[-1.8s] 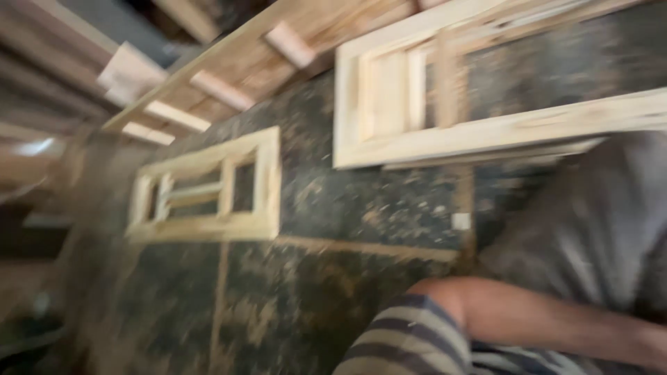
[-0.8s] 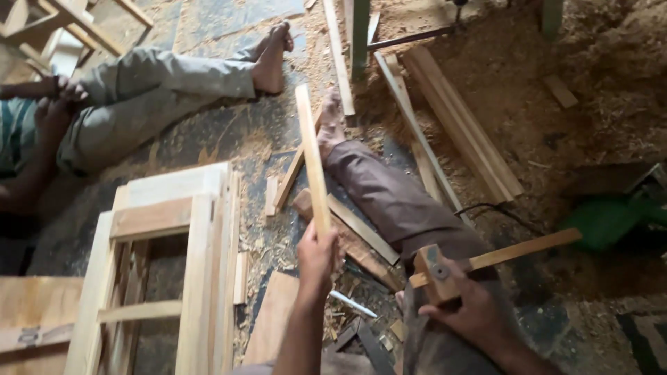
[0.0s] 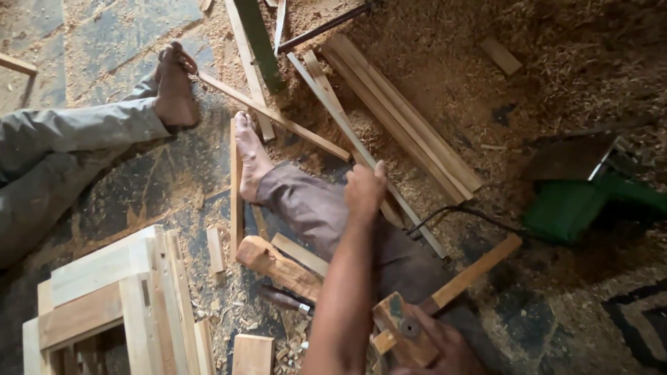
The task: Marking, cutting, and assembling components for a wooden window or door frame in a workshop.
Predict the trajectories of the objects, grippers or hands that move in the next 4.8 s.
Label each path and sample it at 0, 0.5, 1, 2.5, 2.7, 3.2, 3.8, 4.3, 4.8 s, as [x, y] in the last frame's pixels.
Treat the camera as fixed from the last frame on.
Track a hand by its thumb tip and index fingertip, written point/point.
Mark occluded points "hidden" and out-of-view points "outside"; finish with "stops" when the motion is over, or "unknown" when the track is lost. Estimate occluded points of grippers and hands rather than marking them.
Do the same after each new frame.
long golden-brown wooden strip: [344, 127] [358, 138] [330, 166] outside outside outside outside outside outside
long pale grey wooden strip: [367, 156] [404, 145] stops
wooden marking gauge: [406, 328] [416, 332] hidden [383, 332] [376, 347] [357, 320] [355, 307] [351, 320] [363, 310]
small pale wooden block: [204, 346] [204, 346] [204, 346] [204, 346] [204, 346] [204, 346] [204, 346] [204, 346] [250, 364]
left hand: [383, 162]/[365, 170] [391, 173]/[363, 161] [342, 200]/[342, 188] outside outside outside outside outside outside
right hand: [402, 371]/[415, 306] [421, 343]/[421, 312] unknown

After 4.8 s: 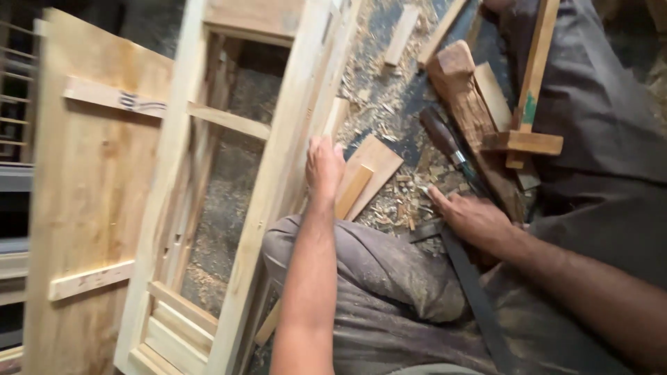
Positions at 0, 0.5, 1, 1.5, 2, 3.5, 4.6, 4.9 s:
long golden-brown wooden strip: [352, 193] [352, 193] [352, 193] [352, 193] [355, 170] [356, 176] [284, 311] [284, 310]
white pen: [430, 193] [426, 188] [447, 143] [448, 148] [449, 150] [447, 176] [375, 164] [375, 163]
black metal try square: [467, 283] [467, 283] [467, 283] [483, 286] [472, 264] stops
left hand: [342, 146]/[334, 142] [337, 140]/[323, 136] [463, 240]/[465, 233] [486, 233]/[487, 225] [365, 176]/[347, 160] [371, 176]/[354, 166] [370, 168]/[361, 156] [372, 164]/[360, 154]
right hand: [449, 211]/[437, 188] [443, 204]/[432, 182] [456, 162]/[456, 142] [463, 168]/[459, 135] [469, 165]/[461, 132] [463, 184]/[456, 169] [385, 188]/[378, 183] [383, 189]/[376, 183]

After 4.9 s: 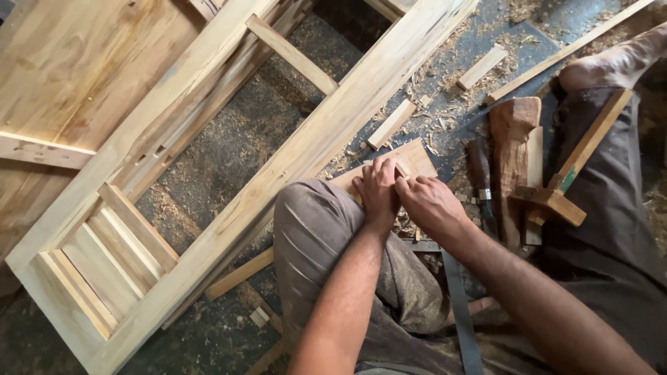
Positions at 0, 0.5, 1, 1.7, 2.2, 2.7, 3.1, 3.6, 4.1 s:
long golden-brown wooden strip: [245, 272] [372, 187] [255, 272] [251, 269] [249, 266] [250, 269] [250, 268] [254, 271] [367, 193]
white pen: [401, 175] [489, 269] [468, 220] [455, 211] [426, 176] [415, 171] [419, 176] [436, 187] [510, 252]
black metal try square: [456, 292] [459, 266] [438, 212] [417, 206] [414, 202] [413, 199] [413, 202] [419, 205] [453, 216]
left hand: [401, 174]/[394, 161] [464, 243]/[446, 204] [413, 190]/[407, 177] [381, 173]/[372, 167] [381, 169]/[374, 170] [380, 168]/[374, 169] [375, 166]/[374, 167] [379, 166]/[379, 167] [414, 189]/[405, 186]
right hand: [412, 198]/[408, 190] [456, 294]/[478, 271] [442, 252]/[451, 226] [447, 216]/[449, 203] [421, 181]/[424, 170] [409, 177]/[413, 165] [412, 181]/[415, 172] [430, 196]/[431, 184] [510, 250]/[505, 236]

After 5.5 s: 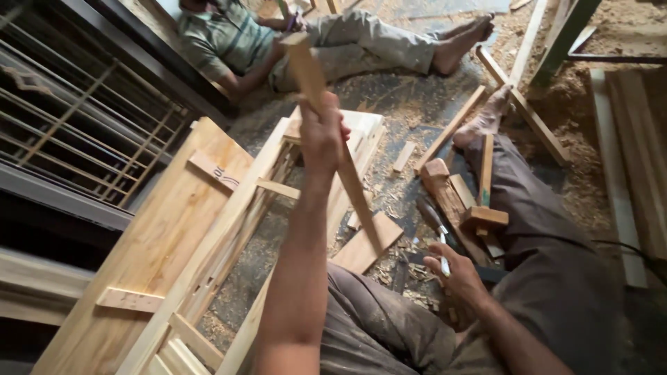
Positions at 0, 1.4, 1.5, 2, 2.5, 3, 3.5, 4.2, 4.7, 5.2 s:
long golden-brown wooden strip: [336, 146] [426, 275] [427, 275] [415, 263] [449, 290] [448, 290] [447, 291] [447, 287] [450, 294] [452, 287]
wooden marking gauge: [486, 216] [486, 216] [486, 216] [486, 216] [486, 216] [486, 216] [486, 216] [491, 208] [400, 201] [385, 208]
white pen: [444, 258] [451, 314] [453, 314] [453, 316] [404, 227] [395, 236] [444, 254] [418, 265] stops
left hand: [331, 101]/[331, 101] [383, 227]/[386, 222] [383, 227]/[385, 221] [385, 231]/[400, 232] [395, 239]/[412, 239] [397, 239]/[412, 238] [397, 236]/[416, 239] [417, 242]/[419, 243] [422, 251]/[429, 254] [418, 245]/[434, 250]
right hand: [425, 260]/[429, 246] [475, 328]/[455, 323] [476, 325]/[458, 322] [457, 330]/[464, 311] [417, 239]/[418, 234] [412, 251]/[413, 244] [449, 273]/[460, 284] [493, 232]/[485, 212] [393, 218]/[406, 200] [385, 222]/[392, 200]

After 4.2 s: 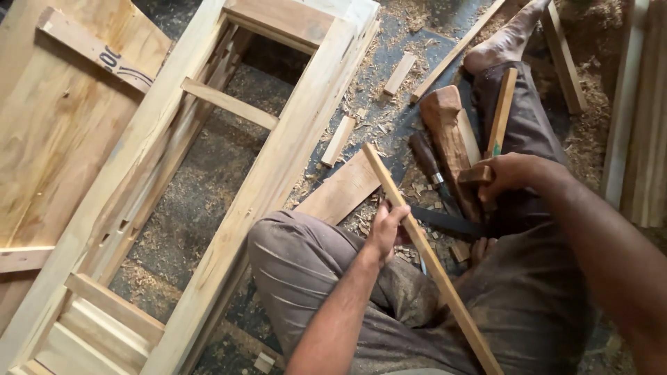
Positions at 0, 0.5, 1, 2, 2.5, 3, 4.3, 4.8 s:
long golden-brown wooden strip: [432, 260] [429, 263] [433, 256] [434, 204] [439, 142] [395, 187] [389, 188] [391, 195]
wooden marking gauge: [485, 172] [394, 155] [365, 161] [542, 209] [590, 236] [464, 273] hidden [596, 317]
left hand: [407, 208]/[403, 204] [404, 213]/[409, 216] [401, 206]/[415, 211] [406, 131]/[422, 147] [437, 160]/[441, 128] [400, 226]/[418, 236] [398, 226]/[413, 223] [457, 253]/[459, 227]
right hand: [482, 199]/[472, 172] [384, 177]/[399, 153] [367, 176]/[378, 149] [535, 212]/[534, 202] [576, 238]/[572, 228] [444, 291]/[463, 254] unknown

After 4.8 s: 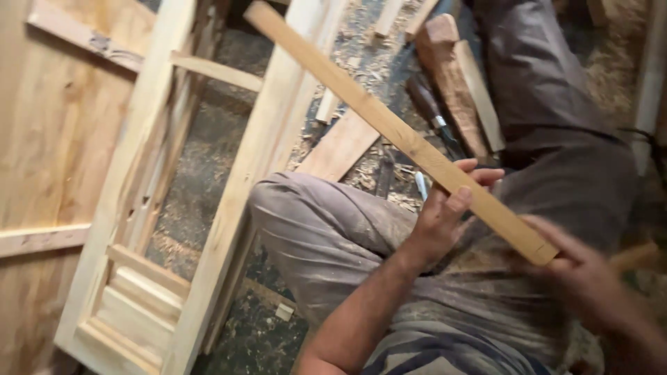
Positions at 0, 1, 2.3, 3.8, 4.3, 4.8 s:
long golden-brown wooden strip: [401, 135] [242, 167] [250, 174] [247, 176] [250, 186] [256, 192]
black metal try square: [387, 172] [436, 155] [323, 105] [355, 118] [348, 124] [348, 121]
left hand: [464, 190]/[471, 164] [264, 160]/[251, 138] [312, 116]/[288, 81] [311, 107]/[300, 81] [309, 122]/[291, 97] [310, 123]/[288, 98]
right hand: [549, 246]/[535, 221] [459, 170]/[461, 159] [342, 134]/[341, 106] outside unknown

